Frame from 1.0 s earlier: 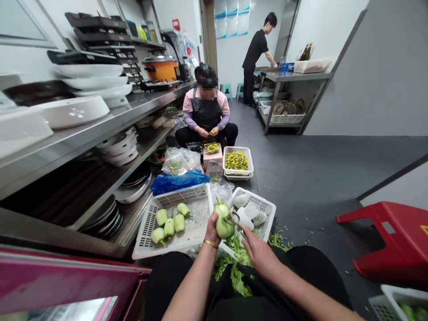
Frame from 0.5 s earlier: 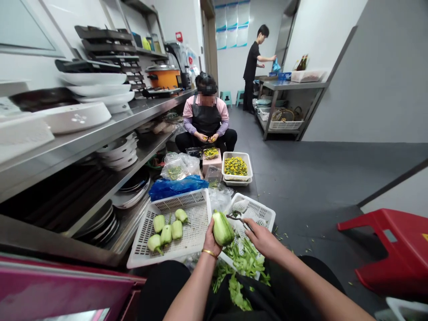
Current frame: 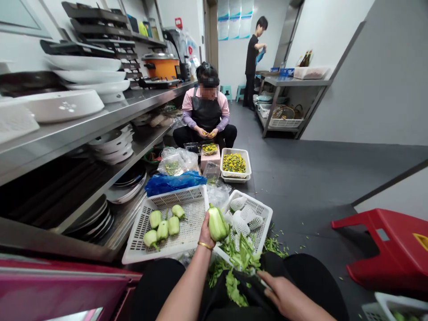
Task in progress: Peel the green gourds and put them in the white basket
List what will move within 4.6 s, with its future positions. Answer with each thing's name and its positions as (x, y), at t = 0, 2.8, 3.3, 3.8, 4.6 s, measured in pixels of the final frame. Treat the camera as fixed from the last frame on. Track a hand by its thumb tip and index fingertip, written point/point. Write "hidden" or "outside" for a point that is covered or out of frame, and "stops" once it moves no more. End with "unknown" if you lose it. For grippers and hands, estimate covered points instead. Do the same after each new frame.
green gourd: (217, 224) hidden (233, 231) (230, 229) (226, 226)
metal vegetable peeler: (259, 278) (238, 234) (241, 235) (249, 256) (236, 221)
right hand: (263, 286)/(251, 270) (245, 249)/(238, 233) (249, 252)/(243, 235) (258, 274)/(247, 254) (242, 239)/(237, 224)

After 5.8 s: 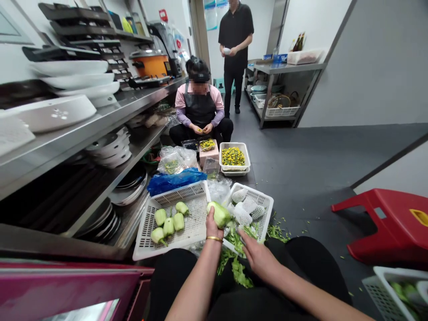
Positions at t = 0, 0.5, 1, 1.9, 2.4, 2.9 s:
metal vegetable peeler: (239, 237) (248, 256) (253, 256) (248, 219) (258, 235) (261, 254)
right hand: (247, 249)/(239, 234) (252, 260)/(242, 245) (254, 259)/(244, 246) (253, 232)/(244, 218) (261, 241)/(249, 231) (268, 266)/(255, 257)

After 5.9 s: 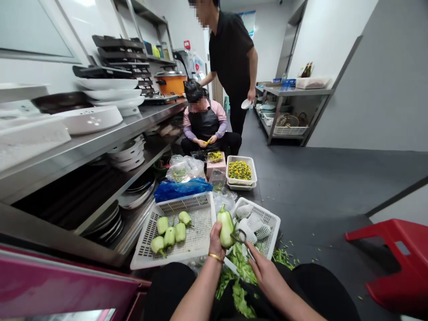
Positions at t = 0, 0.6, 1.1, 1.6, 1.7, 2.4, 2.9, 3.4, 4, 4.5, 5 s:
green gourd: (225, 228) (226, 228) (223, 227) (220, 226) (218, 226) (225, 228) (226, 228) (223, 227) (221, 224) (224, 228) (232, 233)
metal vegetable peeler: (245, 246) (242, 238) (239, 238) (243, 255) (252, 278) (260, 284) (268, 289) (255, 275) (250, 250) (253, 238) (244, 232)
right hand: (250, 259)/(243, 242) (248, 253)/(241, 237) (248, 258)/(240, 240) (250, 269)/(241, 250) (254, 277)/(244, 258) (266, 285)/(249, 272) (271, 293)/(255, 276) (259, 280)/(249, 262) (255, 267)/(246, 248) (260, 251)/(252, 236) (249, 244)/(241, 228)

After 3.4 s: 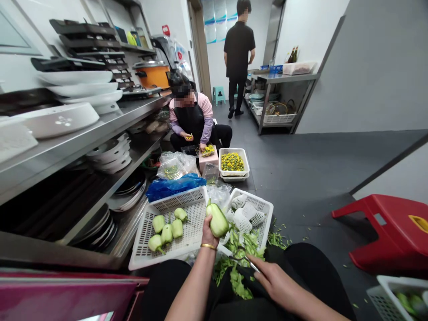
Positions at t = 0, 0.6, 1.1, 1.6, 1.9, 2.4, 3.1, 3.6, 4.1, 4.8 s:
green gourd: (217, 220) (214, 218) (218, 221) (226, 225) (221, 218) (219, 219) (217, 218) (216, 219) (220, 224) (214, 220)
metal vegetable peeler: (249, 261) (243, 239) (245, 228) (237, 222) (258, 254) (248, 261) (258, 265) (253, 268) (241, 238) (251, 280)
left hand: (211, 214)/(214, 212) (206, 213)/(210, 210) (208, 213)/(220, 215) (221, 219)/(221, 210) (215, 214)/(216, 210) (212, 215)/(213, 209) (211, 213)/(214, 209) (211, 214)/(216, 210) (214, 219)/(219, 215) (206, 216)/(215, 212)
right hand: (253, 266)/(243, 251) (248, 254)/(239, 238) (252, 239)/(245, 226) (242, 234)/(234, 219) (260, 264)/(249, 250) (254, 268)/(245, 252) (262, 271)/(250, 257) (257, 271)/(244, 257) (245, 250)/(235, 233) (258, 285)/(242, 266)

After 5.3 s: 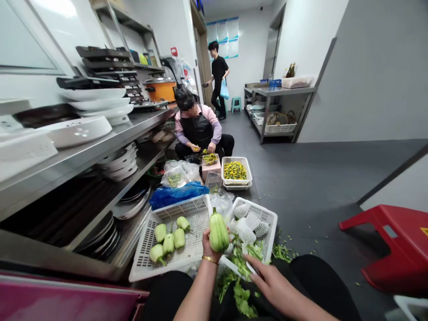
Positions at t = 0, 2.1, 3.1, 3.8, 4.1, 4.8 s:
green gourd: (218, 232) (213, 226) (212, 226) (214, 228) (211, 224) (210, 227)
metal vegetable peeler: (248, 265) (243, 268) (242, 272) (232, 231) (255, 257) (248, 240)
left hand: (211, 227)/(221, 224) (205, 220)/(210, 218) (204, 222)/(209, 218) (206, 222)/(213, 218) (203, 221)/(213, 215) (202, 221)/(215, 213)
right hand: (251, 275)/(238, 255) (247, 274)/(237, 255) (244, 273)/(234, 254) (239, 250)/(231, 232) (259, 275)/(250, 258) (256, 255)/(246, 240)

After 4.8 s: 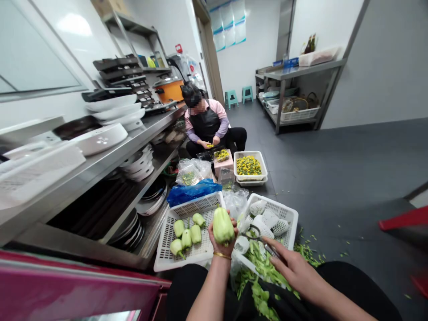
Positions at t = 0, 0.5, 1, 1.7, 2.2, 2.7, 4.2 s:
green gourd: (223, 226) (236, 240) (227, 232) (223, 229) (226, 233) (202, 235) (248, 192)
metal vegetable peeler: (262, 243) (255, 234) (281, 254) (288, 279) (283, 255) (284, 245) (305, 205)
left hand: (214, 220)/(227, 212) (225, 229)/(239, 220) (221, 221)/(233, 219) (215, 220)/(224, 219) (226, 229)/(221, 216) (206, 229)/(207, 230) (262, 238)/(258, 239)
right hand: (271, 259)/(260, 241) (261, 252)/(251, 232) (286, 266)/(276, 251) (302, 297)/(287, 283) (289, 265)/(278, 253) (292, 252)/(283, 243) (302, 203)/(293, 207)

